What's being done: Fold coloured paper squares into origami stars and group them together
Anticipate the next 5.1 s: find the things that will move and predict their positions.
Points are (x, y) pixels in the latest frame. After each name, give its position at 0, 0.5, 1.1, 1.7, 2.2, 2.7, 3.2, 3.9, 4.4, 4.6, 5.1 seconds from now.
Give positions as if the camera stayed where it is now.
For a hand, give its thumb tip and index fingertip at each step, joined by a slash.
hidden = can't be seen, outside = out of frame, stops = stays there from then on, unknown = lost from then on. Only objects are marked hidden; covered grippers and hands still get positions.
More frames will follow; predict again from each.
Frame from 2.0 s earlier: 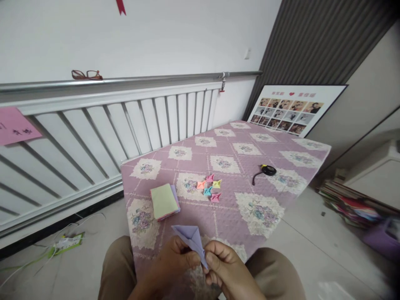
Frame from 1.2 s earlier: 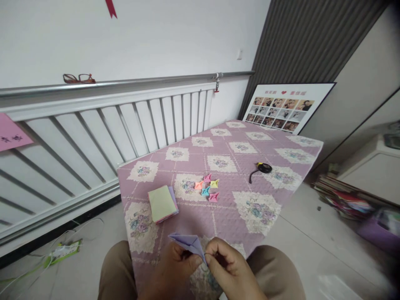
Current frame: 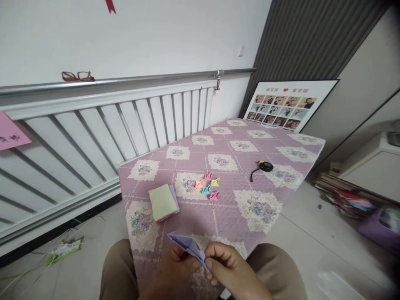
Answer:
lavender folded paper: (189, 247) (185, 242) (183, 241) (190, 237) (204, 246) (207, 249) (207, 251) (203, 260) (197, 251) (196, 251) (197, 256)
left hand: (205, 261)/(201, 265) (202, 255)/(200, 259) (201, 248)/(200, 254) (204, 251)/(204, 253) (200, 266)/(204, 269) (194, 252)/(192, 262) (194, 255)/(193, 264) (195, 257)/(198, 260) (190, 254)/(195, 241) (188, 253)/(193, 238) (187, 255)/(201, 243)
right hand: (202, 259)/(205, 268) (207, 255)/(207, 271) (205, 252)/(205, 265) (202, 249)/(204, 253) (203, 246)/(199, 240) (211, 239)/(211, 245) (216, 236)/(217, 247) (208, 240)/(207, 239) (203, 263)/(194, 260) (204, 266)/(195, 263) (208, 268)/(204, 272)

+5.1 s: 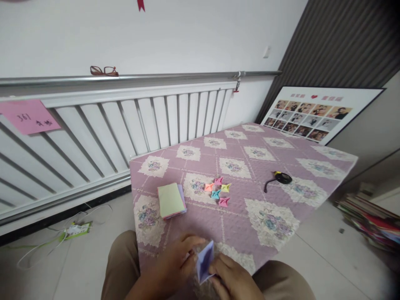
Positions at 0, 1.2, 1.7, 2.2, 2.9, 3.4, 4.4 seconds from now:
lavender folded paper: (204, 261) (206, 261) (208, 268) stops
left hand: (194, 258)/(209, 249) (198, 258)/(198, 245) (202, 265)/(203, 241) (203, 264)/(203, 267) (201, 268)/(201, 271) stops
right hand: (214, 276)/(210, 279) (212, 255)/(217, 263) (211, 251)/(212, 263) (208, 254)/(211, 256) (212, 261)/(209, 263) (211, 270)/(202, 256) (208, 255)/(208, 252)

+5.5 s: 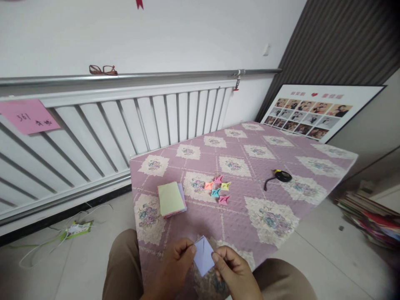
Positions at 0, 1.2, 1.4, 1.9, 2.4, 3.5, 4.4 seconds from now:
left hand: (196, 247)/(193, 259) (196, 256)/(198, 255) (196, 256)/(194, 255) (196, 261)/(199, 262) (196, 261)/(200, 263) (197, 256)/(205, 256) (196, 258)/(204, 257)
right hand: (213, 251)/(215, 267) (211, 256)/(207, 254) (210, 258)/(205, 255) (207, 261)/(205, 268) (206, 257)/(206, 266) (210, 254)/(209, 258) (211, 257)/(212, 266)

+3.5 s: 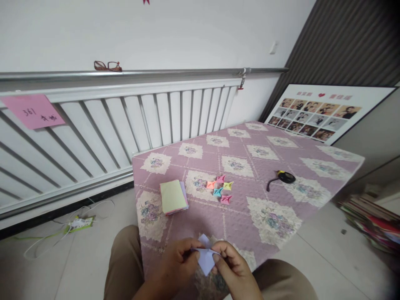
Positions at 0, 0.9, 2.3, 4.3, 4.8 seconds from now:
lavender folded paper: (206, 256) (207, 254) (206, 246) (205, 282) (198, 274)
left hand: (199, 253)/(207, 254) (198, 255)/(206, 255) (211, 259)/(210, 254) (197, 278)/(190, 284) (189, 272)/(187, 276)
right hand: (213, 252)/(211, 256) (214, 255)/(215, 264) (201, 252)/(201, 247) (201, 283)/(198, 280) (202, 277)/(206, 288)

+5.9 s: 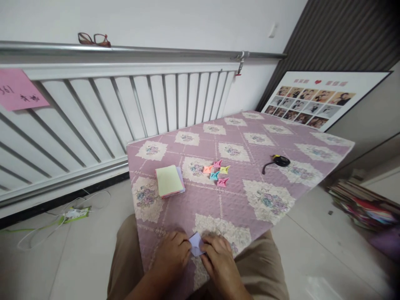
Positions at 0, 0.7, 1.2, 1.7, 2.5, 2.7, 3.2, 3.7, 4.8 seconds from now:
left hand: (188, 249)/(192, 250) (187, 243)/(188, 247) (187, 240)/(186, 244) (187, 239)/(185, 242) (188, 238)/(185, 239) (189, 238)/(188, 239) (196, 247)/(199, 243) (194, 251)/(200, 246) (180, 250)/(189, 242)
right hand: (206, 252)/(199, 249) (204, 245)/(204, 248) (204, 242)/(204, 248) (205, 241)/(205, 248) (204, 242)/(205, 247) (204, 243)/(204, 245) (211, 248)/(206, 242) (212, 258)/(203, 247) (212, 255)/(205, 248)

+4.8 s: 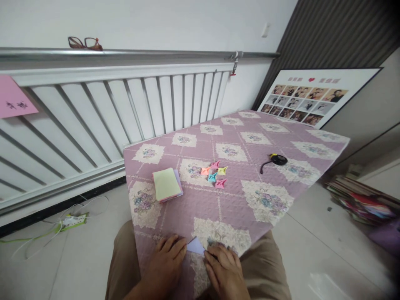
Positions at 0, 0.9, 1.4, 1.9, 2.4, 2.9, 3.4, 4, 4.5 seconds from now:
lavender folded paper: (195, 247) (194, 244) (196, 253) (200, 245) (203, 261) (204, 266) (202, 268) (202, 264) (203, 261)
left hand: (179, 256)/(188, 247) (192, 248)/(194, 243) (192, 246)/(195, 251) (200, 247)/(200, 250) (199, 251)/(198, 259) (198, 254)/(195, 263) (197, 254)/(197, 263) (201, 275)/(204, 271) (198, 259)/(195, 259)
right hand: (212, 260)/(204, 253) (201, 247)/(196, 247) (202, 248)/(200, 257) (201, 245)/(202, 255) (206, 254)/(204, 263) (206, 256)/(206, 264) (210, 272)/(199, 275) (211, 274)/(209, 282) (207, 259)/(212, 270)

